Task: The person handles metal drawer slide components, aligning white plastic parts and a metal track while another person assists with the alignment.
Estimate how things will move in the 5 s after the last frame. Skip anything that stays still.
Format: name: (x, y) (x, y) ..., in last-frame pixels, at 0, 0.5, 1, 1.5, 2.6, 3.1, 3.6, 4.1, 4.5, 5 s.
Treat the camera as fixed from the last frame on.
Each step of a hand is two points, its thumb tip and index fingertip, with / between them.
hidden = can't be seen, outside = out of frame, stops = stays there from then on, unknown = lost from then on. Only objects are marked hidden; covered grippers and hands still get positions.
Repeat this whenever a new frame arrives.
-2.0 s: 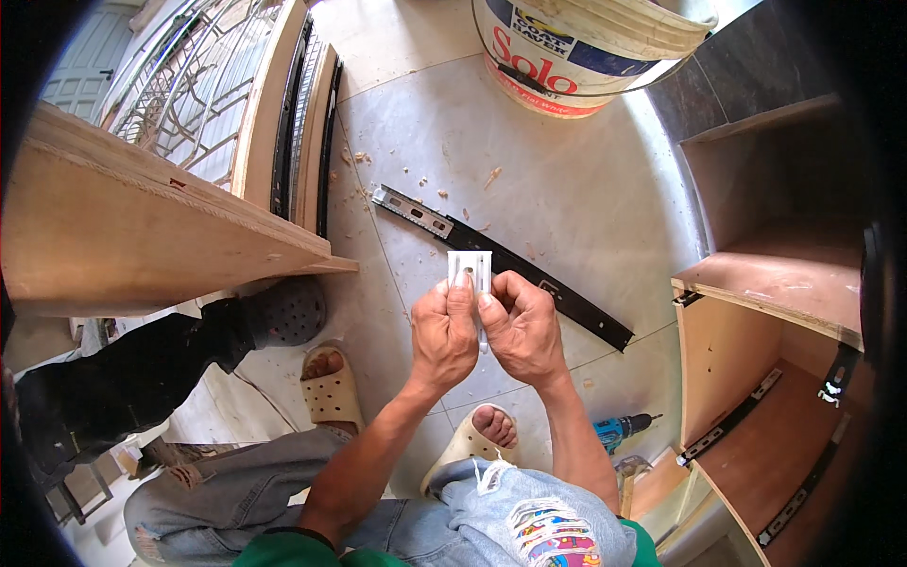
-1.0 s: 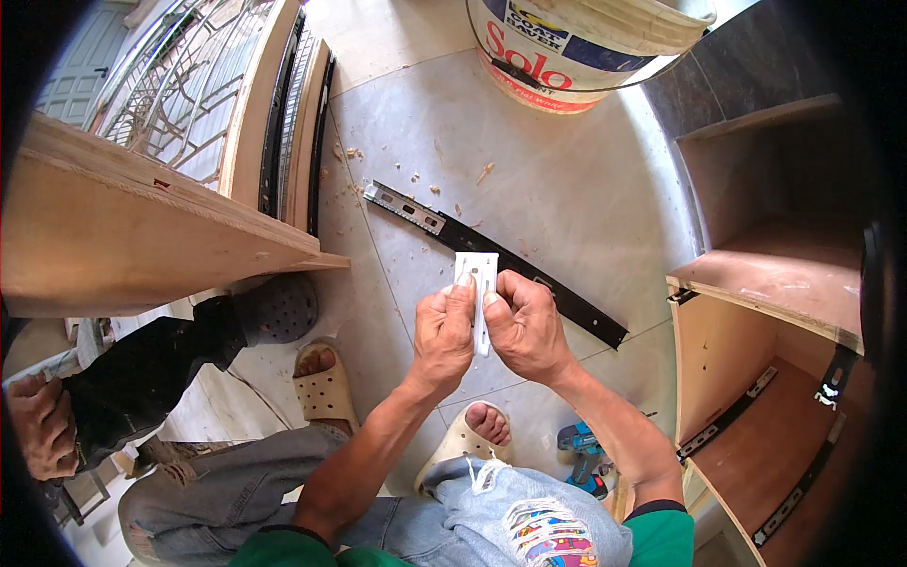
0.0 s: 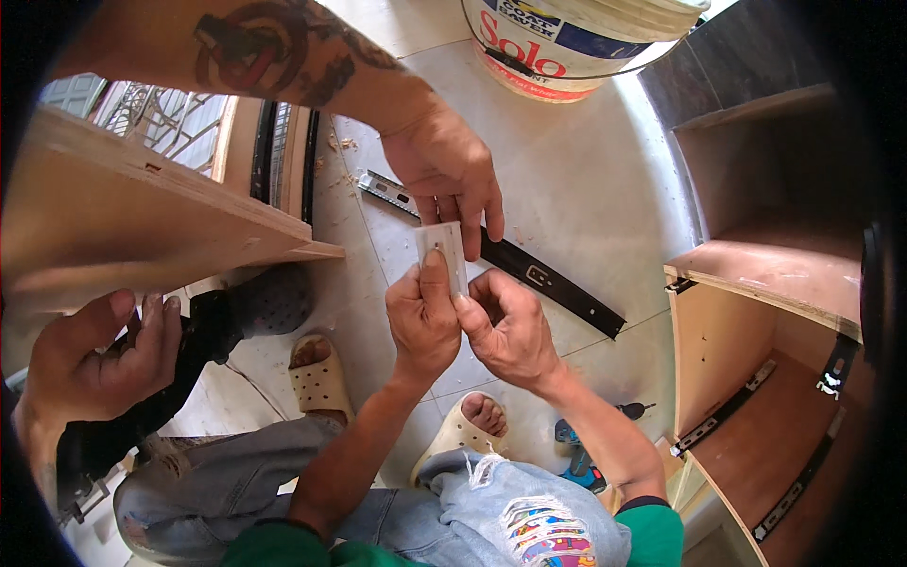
white plastic drawer slide part: (446, 274) (382, 214) (269, 195) (221, 216) (190, 193) (206, 170) (174, 189) (190, 193) (170, 202) (193, 191)
left hand: (435, 255)/(458, 286) (334, 194)/(421, 222) (214, 125)/(297, 109) (129, 111)/(281, 119) (114, 97)/(245, 84) (131, 108)/(278, 157) (124, 114)/(201, 127) (153, 118)/(243, 84) (110, 137)/(164, 79) (122, 137)/(243, 138)
right hand: (460, 303)/(474, 304) (430, 279)/(467, 297) (296, 214)/(360, 315) (246, 197)/(343, 294) (173, 180)/(271, 201) (252, 236)/(358, 276) (204, 229)/(311, 309) (200, 223)/(295, 315) (107, 135)/(218, 188) (175, 101)/(250, 188)

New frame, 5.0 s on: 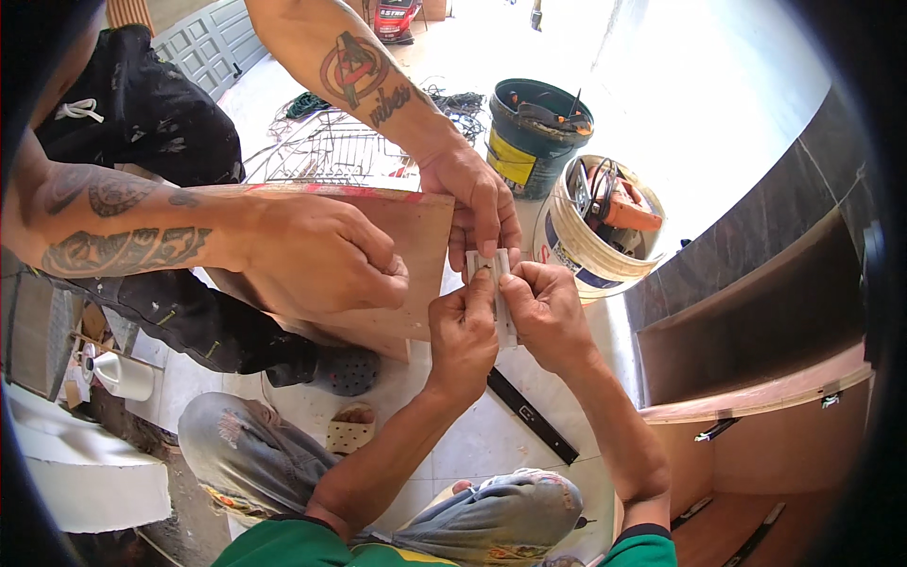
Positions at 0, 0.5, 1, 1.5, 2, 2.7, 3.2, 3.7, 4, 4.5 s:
left hand: (483, 269)/(513, 297) (488, 274)/(499, 263) (487, 274)/(499, 276) (489, 277)/(511, 308) (493, 279)/(510, 298) (496, 277)/(512, 315) (493, 276)/(511, 306) (491, 274)/(507, 275) (497, 274)/(519, 282) (497, 272)/(519, 290)
right hand: (505, 277)/(508, 308) (506, 271)/(504, 305) (512, 265)/(504, 255) (505, 262)/(502, 255) (506, 266)/(503, 256) (508, 268)/(497, 254) (499, 254)/(494, 247) (533, 264)/(535, 277) (517, 332)/(504, 361) (509, 333)/(493, 350)

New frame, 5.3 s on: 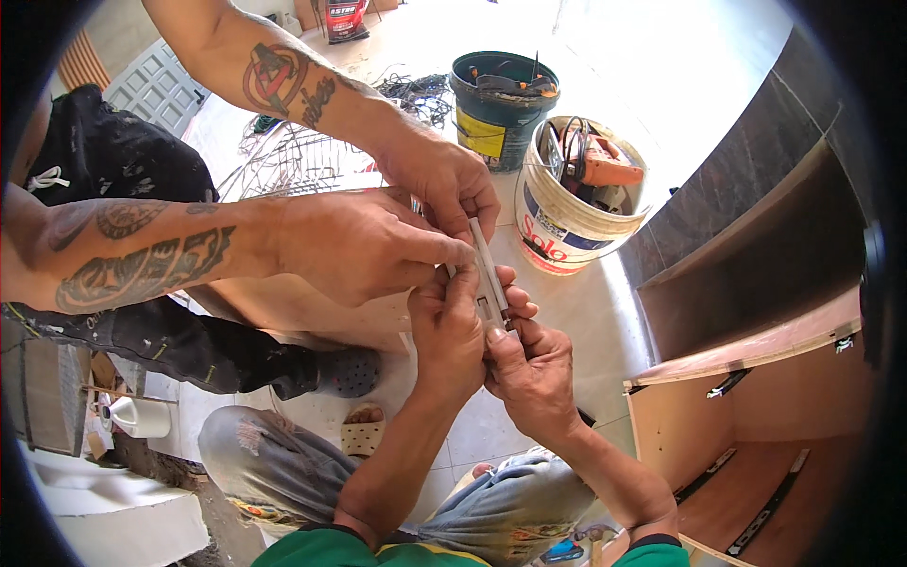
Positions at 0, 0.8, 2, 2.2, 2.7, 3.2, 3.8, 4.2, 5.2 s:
left hand: (474, 262)/(496, 269) (461, 255)/(485, 259) (449, 262)/(468, 255) (449, 264)/(465, 260) (452, 266)/(470, 261) (450, 259)/(459, 241) (453, 265)/(454, 244) (454, 267)/(460, 245) (447, 253)/(450, 238)
right hand: (496, 327)/(485, 353) (491, 326)/(485, 359) (478, 286)/(499, 286) (479, 279)/(497, 280) (484, 276)/(500, 292) (478, 273)/(486, 296) (481, 294)/(496, 304) (483, 288)/(496, 304) (482, 276)/(487, 299)

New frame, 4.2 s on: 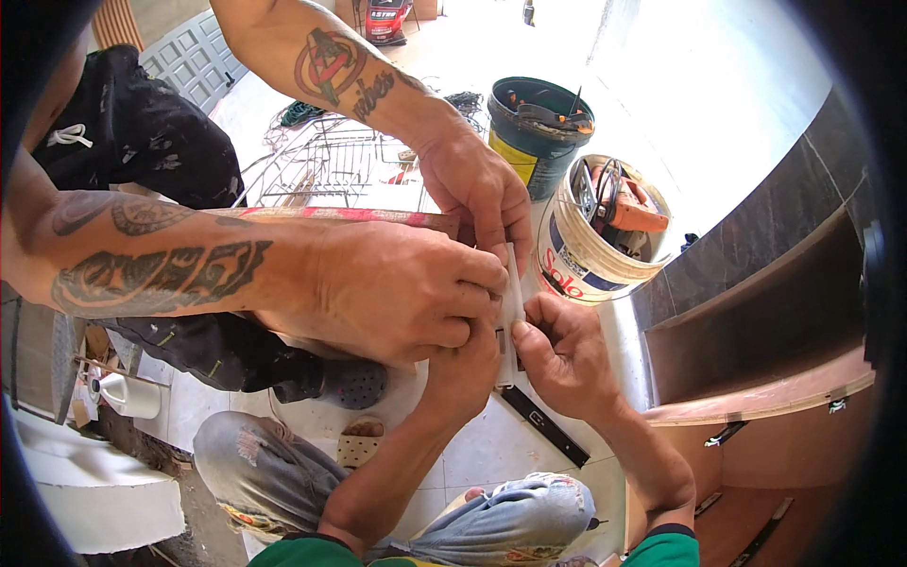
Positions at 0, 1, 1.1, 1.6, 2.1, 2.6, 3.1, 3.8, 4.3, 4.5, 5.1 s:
white plastic drawer slide part: (507, 315) (505, 308) (504, 309) (503, 312) (503, 315) (494, 317) (513, 314) (493, 320) stops
left hand: (485, 298)/(492, 276) (484, 285)/(488, 271) (485, 285)/(490, 268) (488, 287)/(491, 268) (486, 303)/(478, 279) (475, 298)/(473, 279) (498, 363)/(518, 328) (458, 367)/(487, 339) (476, 295)/(492, 291) (479, 292)/(498, 295) (491, 301)/(506, 295)
right hand: (518, 326)/(527, 342) (518, 314)/(518, 336) (517, 313)/(517, 336) (518, 308)/(515, 338) (521, 323)/(526, 342) (513, 320)/(521, 345) (511, 307)/(509, 325) (502, 323)/(502, 340) (503, 331)/(492, 334) (506, 332)/(495, 334) (509, 330)/(497, 340)

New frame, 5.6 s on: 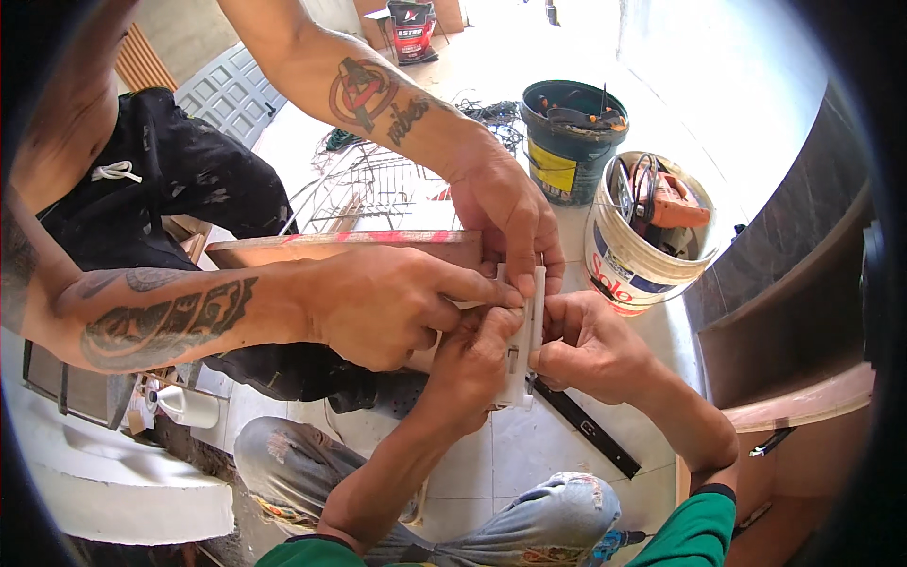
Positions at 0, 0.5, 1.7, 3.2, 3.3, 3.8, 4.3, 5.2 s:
white plastic drawer slide part: (520, 336) (517, 341) (523, 290) (553, 290) (538, 284) (576, 324) (559, 314) hidden
left hand: (513, 306)/(528, 298) (514, 318)/(523, 305) (569, 383)/(587, 361) (576, 367)/(597, 365) (566, 364)/(590, 361) (586, 402)/(576, 380) (563, 351)/(550, 348) (565, 379)/(565, 369)
right hand: (534, 350)/(526, 356) (535, 365)/(526, 374) (510, 381)/(536, 341) (527, 398)/(563, 361) (513, 395)/(553, 358) (541, 353)/(580, 318) (549, 342)/(571, 324) (512, 404)/(520, 405)

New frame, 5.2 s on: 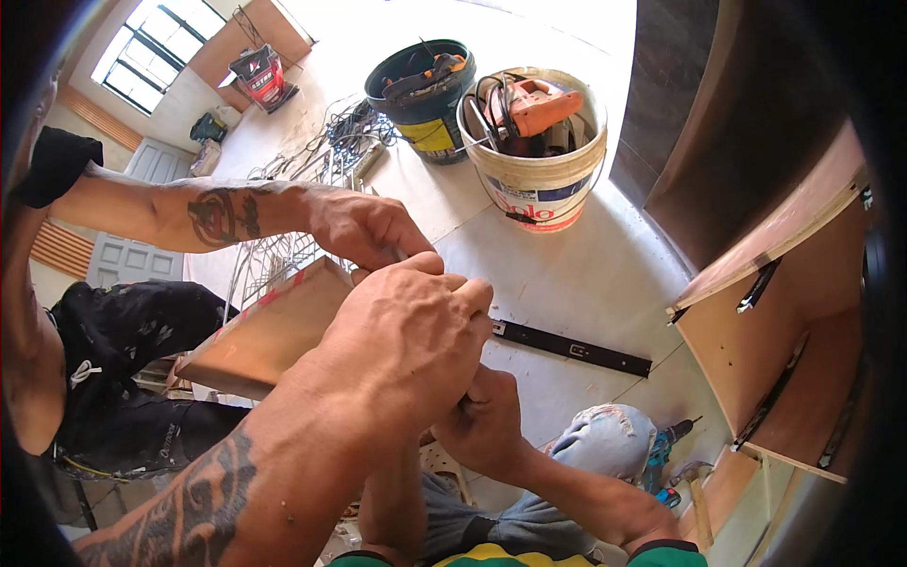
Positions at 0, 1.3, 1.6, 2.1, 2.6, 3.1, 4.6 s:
white plastic drawer slide part: hidden (455, 297) (460, 304) (462, 309) (473, 307) (478, 304) (449, 312)
left hand: (456, 344)/(455, 335) (400, 395)/(437, 367) (411, 384)/(425, 350) (435, 375)/(433, 337) (450, 276)/(458, 263) (448, 259)/(461, 250) (443, 286)/(440, 266)
right hand: (424, 385)/(434, 382) (476, 364)/(476, 392) (486, 370)/(482, 400) (485, 386)/(478, 397) (498, 381)/(491, 402) (509, 303)/(514, 303) (445, 308)/(473, 319)

